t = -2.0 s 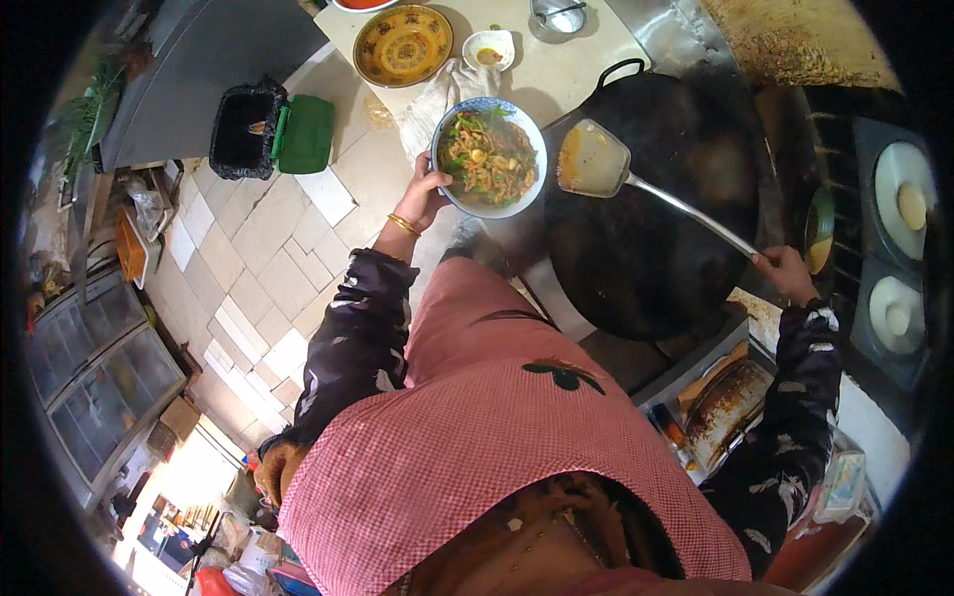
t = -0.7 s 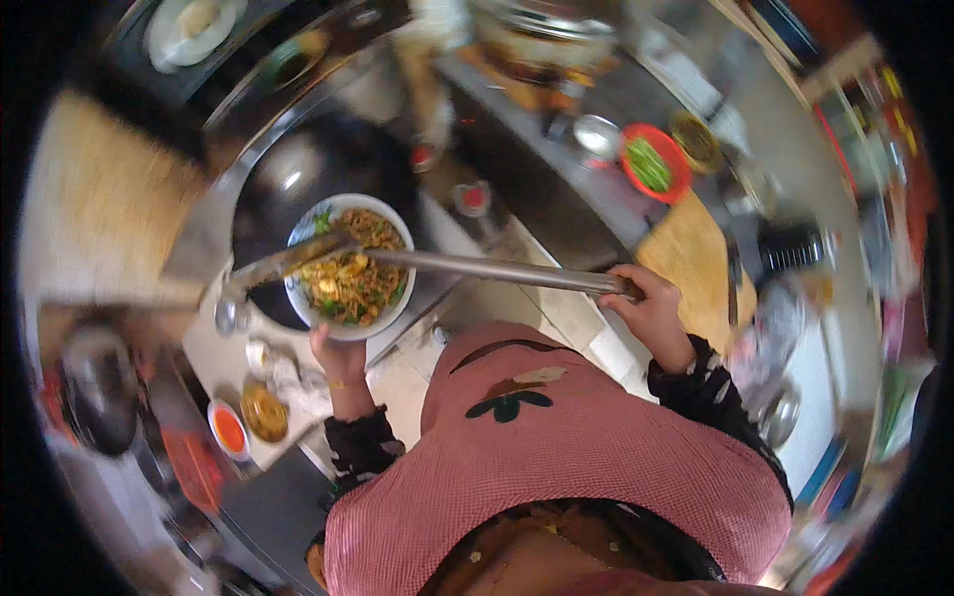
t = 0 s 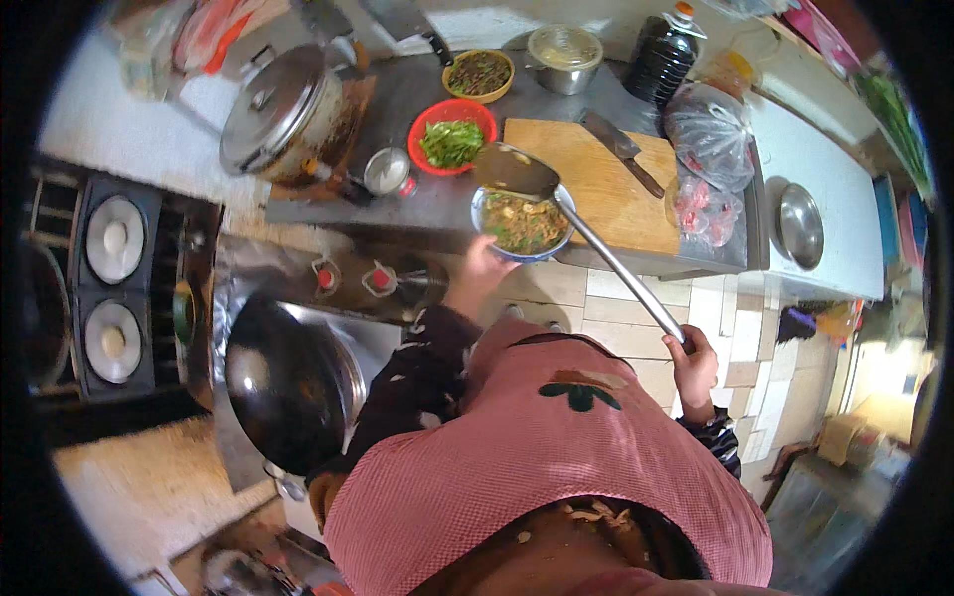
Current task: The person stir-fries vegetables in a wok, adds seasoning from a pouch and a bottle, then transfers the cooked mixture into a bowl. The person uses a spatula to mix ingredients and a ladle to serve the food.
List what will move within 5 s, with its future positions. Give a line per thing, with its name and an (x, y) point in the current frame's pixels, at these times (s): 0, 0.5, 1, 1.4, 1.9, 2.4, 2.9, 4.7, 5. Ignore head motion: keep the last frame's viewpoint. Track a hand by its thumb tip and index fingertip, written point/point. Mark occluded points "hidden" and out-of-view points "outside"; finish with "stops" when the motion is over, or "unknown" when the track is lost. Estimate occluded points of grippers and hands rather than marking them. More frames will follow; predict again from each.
blue and white bowl of stir-fry: (523, 221) (552, 188) (551, 177) stops
long-handled metal spatula: (578, 226) (617, 205) (607, 204) (600, 197) (598, 198) (597, 199) (608, 196) (593, 193) (593, 192)
left hand: (491, 238)/(506, 226) (515, 192)/(528, 188) outside/(537, 19) (524, 14)/(560, 37) outside/(551, 28) outside/(533, 12) outside/(529, 6) outside outside
right hand: (665, 341)/(680, 333) (658, 348)/(668, 351) (651, 345)/(664, 345) (648, 345)/(662, 342) (649, 346)/(663, 343) (652, 345)/(665, 340) (657, 351)/(668, 347) (649, 339)/(661, 337) (648, 341)/(661, 337)

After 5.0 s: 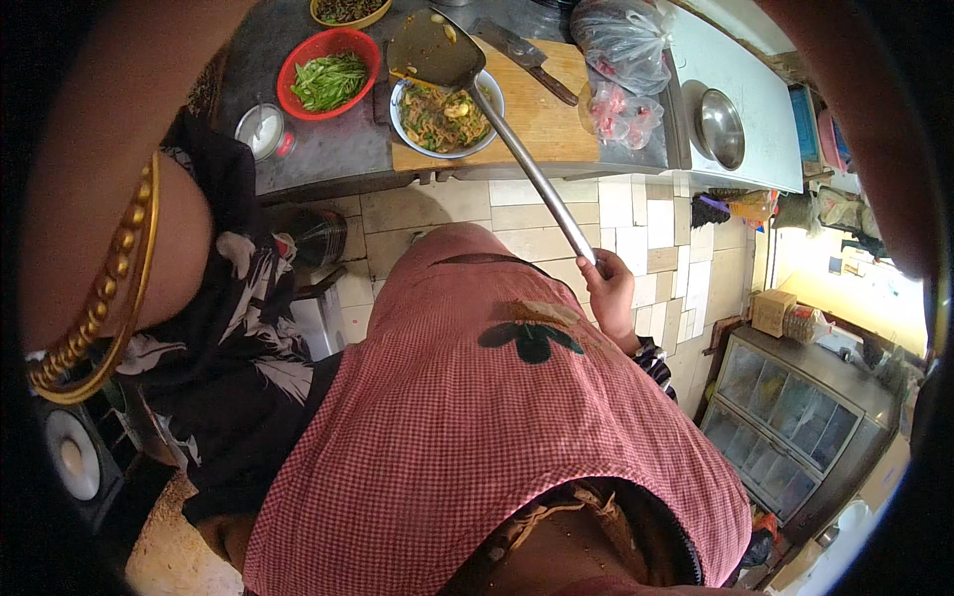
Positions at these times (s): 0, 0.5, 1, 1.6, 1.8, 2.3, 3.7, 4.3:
long-handled metal spatula: (495, 119) (515, 122) (559, 139) (535, 164) (527, 169) (523, 175) (487, 159) (517, 165)
right hand: (579, 261)/(590, 254) (584, 266)/(587, 266) (593, 290)/(603, 289) (590, 316)/(599, 304) (585, 316)/(591, 310) (578, 321)/(584, 314) (543, 323)/(553, 321) (557, 338)/(566, 338)

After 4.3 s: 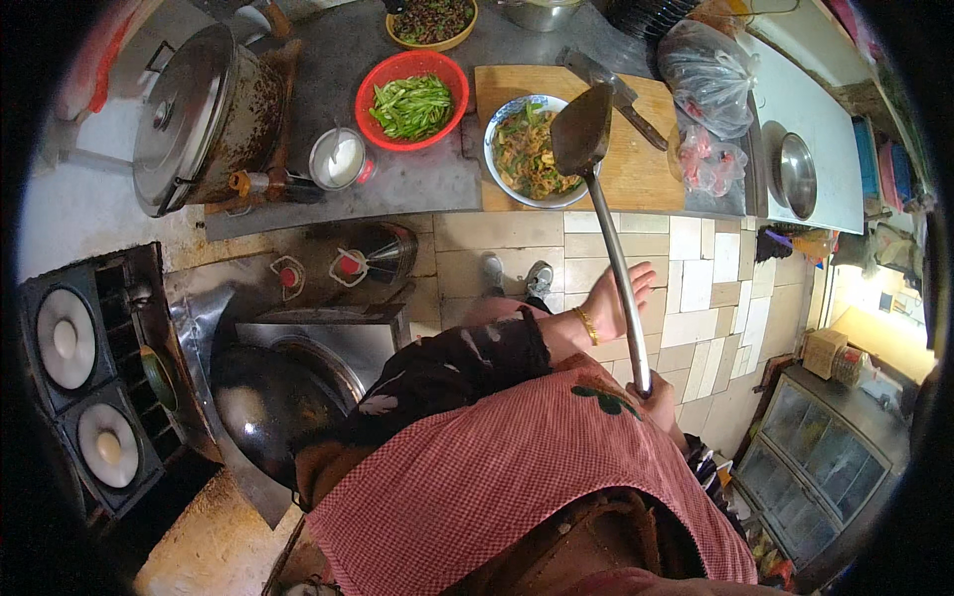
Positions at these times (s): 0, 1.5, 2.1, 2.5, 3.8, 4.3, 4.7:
long-handled metal spatula: (602, 212) (610, 214) (583, 230) (582, 207) (203, 163) (311, 98) (301, 106)
left hand: (616, 257)/(650, 274) (577, 269)/(607, 282) (610, 258)/(640, 271) (606, 300)/(622, 281) (272, 245)/(297, 250) (181, 90)/(167, 101) (176, 91)/(162, 94)
right hand: (625, 391)/(634, 391) (636, 387)/(645, 388) (618, 389)/(627, 389) (684, 348)/(689, 343) (503, 274)/(473, 251) (556, 330)/(522, 286) (552, 360)/(515, 314)

